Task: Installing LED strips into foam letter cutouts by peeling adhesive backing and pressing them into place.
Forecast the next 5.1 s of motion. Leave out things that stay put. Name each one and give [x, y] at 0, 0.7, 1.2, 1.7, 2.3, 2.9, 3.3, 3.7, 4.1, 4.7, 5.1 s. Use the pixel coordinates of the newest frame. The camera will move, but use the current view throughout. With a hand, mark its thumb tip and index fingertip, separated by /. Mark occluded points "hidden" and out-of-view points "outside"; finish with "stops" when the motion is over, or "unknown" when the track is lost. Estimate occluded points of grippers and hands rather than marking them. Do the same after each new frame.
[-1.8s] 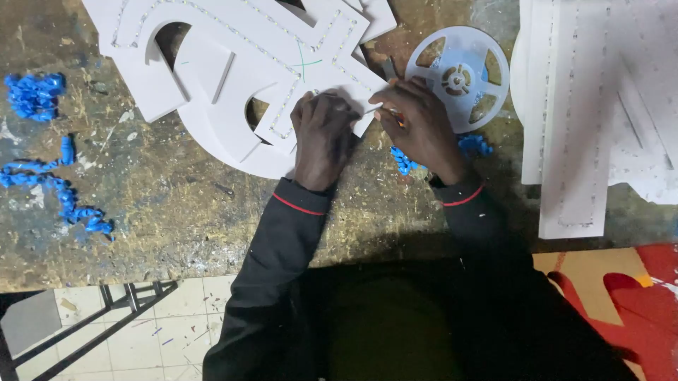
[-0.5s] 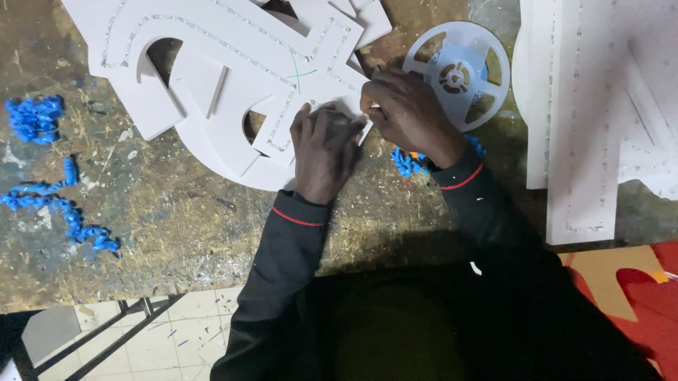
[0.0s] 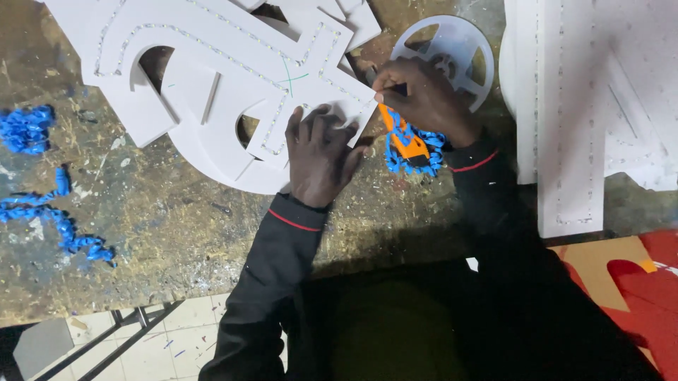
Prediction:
orange utility knife: [404, 138] [404, 138] [404, 138] [478, 155] [382, 112] [432, 132] [442, 199] [408, 158] [401, 149] [395, 149] [393, 148]
curly bunch of blue adhesive backing: [413, 157] [413, 157] [395, 132] [417, 131] [413, 122] stops
blue-backed LED strip: [375, 97] [375, 109] [374, 111] [370, 113] [367, 118] [372, 112] stops
right hand: [373, 94]/[374, 91] [379, 108]/[365, 106] [395, 156]/[400, 119] [437, 165]/[453, 131] [372, 124]/[380, 84] [425, 134]/[441, 89] [448, 216]/[435, 183] [403, 173]/[396, 137] [399, 163]/[391, 129] stops

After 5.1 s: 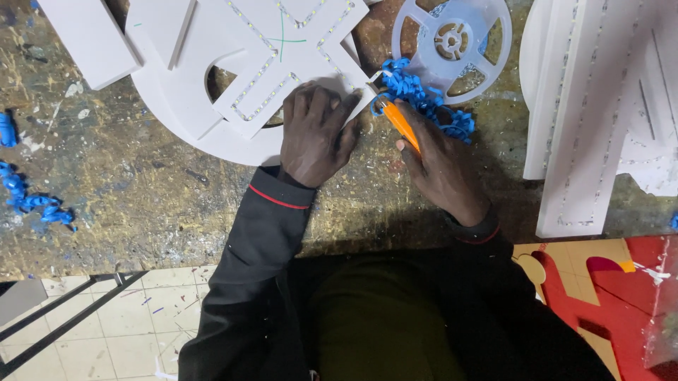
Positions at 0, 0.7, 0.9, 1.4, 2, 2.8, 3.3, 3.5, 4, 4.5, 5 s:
orange utility knife: [402, 127] [400, 126] [400, 126] [400, 126] [400, 126] [395, 120] [392, 124] [398, 129] [382, 56] [386, 62] [395, 122]
right hand: [400, 142]/[395, 104] [400, 144]/[394, 106] [400, 144]/[401, 104] [400, 145]/[402, 105] [400, 145]/[400, 104] [398, 142]/[404, 121] [393, 148]/[403, 130] [397, 148]/[404, 123] [371, 79]/[380, 44] [369, 78]/[381, 47] [390, 139]/[392, 107]

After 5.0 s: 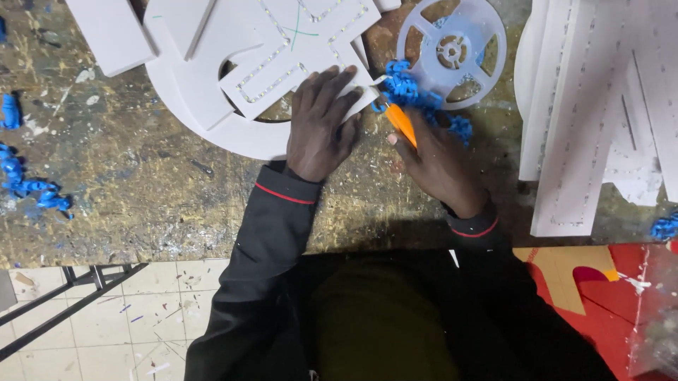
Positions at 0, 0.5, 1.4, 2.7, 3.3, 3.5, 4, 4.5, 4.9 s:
white foam letter f with LED strip: [287, 23] [287, 23] [287, 23] outside outside outside stops
orange utility knife: [402, 124] [399, 123] [393, 118] [455, 66] [467, 57] [441, 59] [423, 69] [416, 74] [420, 73]
curly bunch of blue adhesive backing: [415, 94] [415, 94] [415, 94] [410, 79] [412, 97] [405, 81] [390, 106] stops
blue-backed LED strip: [378, 80] [377, 80] [377, 75] [422, 59] [426, 79] hidden hidden hidden hidden
left hand: [357, 113]/[360, 93] [356, 112]/[359, 92] [353, 107]/[361, 87] [352, 111]/[348, 75] [300, 115]/[273, 41] [304, 108]/[268, 33] [299, 104]/[276, 50] stops
right hand: [396, 139]/[399, 109] [390, 138]/[396, 111] [390, 137]/[400, 118] [433, 71]/[443, 46] [442, 59]/[456, 39] [425, 70]/[434, 52] [407, 82]/[416, 47] [399, 86]/[409, 56] [410, 84]/[415, 47]

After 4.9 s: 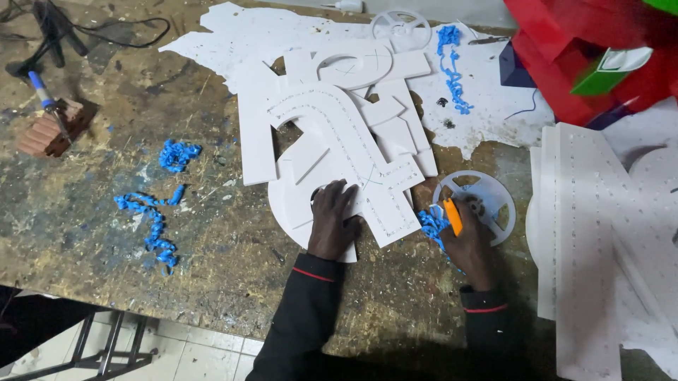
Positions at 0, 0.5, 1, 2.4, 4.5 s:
white foam letter f with LED strip: [357, 153] [357, 153] [357, 157] [384, 154] [628, 177]
orange utility knife: [453, 217] [443, 205] [446, 199] [468, 230] [468, 230]
left hand: [362, 222]/[355, 187] [357, 222]/[357, 186] [356, 227]/[356, 190] [387, 229]/[379, 191] [428, 208]/[412, 168]
right hand: [446, 222]/[450, 200] [443, 212]/[448, 191] [442, 214]/[443, 194] [461, 237]/[443, 228] [411, 181]/[417, 158]

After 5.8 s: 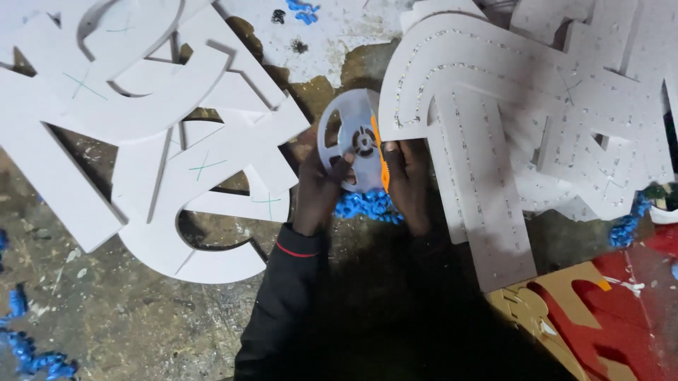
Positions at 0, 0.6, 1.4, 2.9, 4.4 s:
translucent plastic LED strip reel: [361, 141] [248, 135] [281, 152] [306, 166] [94, 210]
curly bunch of blue adhesive backing: [367, 205] [367, 205] [196, 244] [25, 347] [25, 347]
blue-backed LED strip: hidden hidden [216, 206] [357, 164] [281, 199]
left hand: [345, 148]/[336, 131] [205, 166]/[210, 163] [152, 216]/[169, 220] [305, 194]/[306, 167] [109, 236]/[79, 239]
right hand: [389, 148]/[386, 126] [296, 164]/[296, 130] [305, 174]/[318, 145] [360, 172]/[335, 150] [361, 182]/[354, 147]

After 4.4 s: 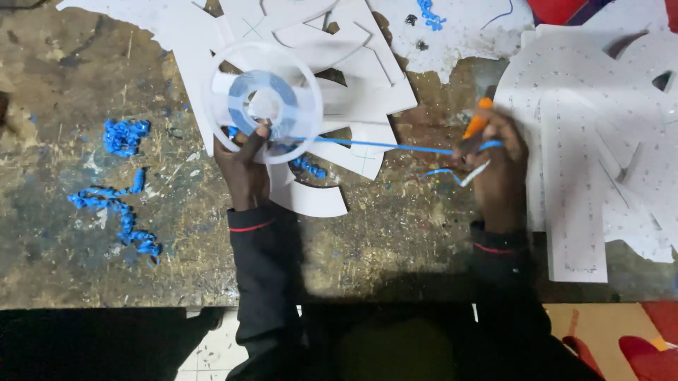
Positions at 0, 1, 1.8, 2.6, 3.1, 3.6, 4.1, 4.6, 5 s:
translucent plastic LED strip reel: [263, 104] [291, 80] [275, 84] [336, 98] [303, 103] [329, 105] [295, 99] [256, 90] [322, 102]
blue-backed LED strip: [392, 146] [398, 197] [383, 176] [382, 182] [389, 171] [390, 187] [390, 189] [411, 175] [421, 173]
left hand: [269, 125]/[242, 123] [301, 95]/[279, 97] [290, 103]/[271, 94] [337, 113]/[323, 101] [297, 116]/[285, 111] [328, 120]/[314, 117] [297, 116]/[279, 106] [267, 107]/[246, 100] [332, 122]/[316, 116]
right hand: [478, 136]/[472, 113] [420, 179]/[447, 118] [441, 196]/[434, 145] [397, 155]/[421, 97] [408, 140]/[411, 138] [371, 154]/[375, 122] [401, 166]/[414, 118] [449, 149]/[444, 135] [364, 165]/[369, 125]

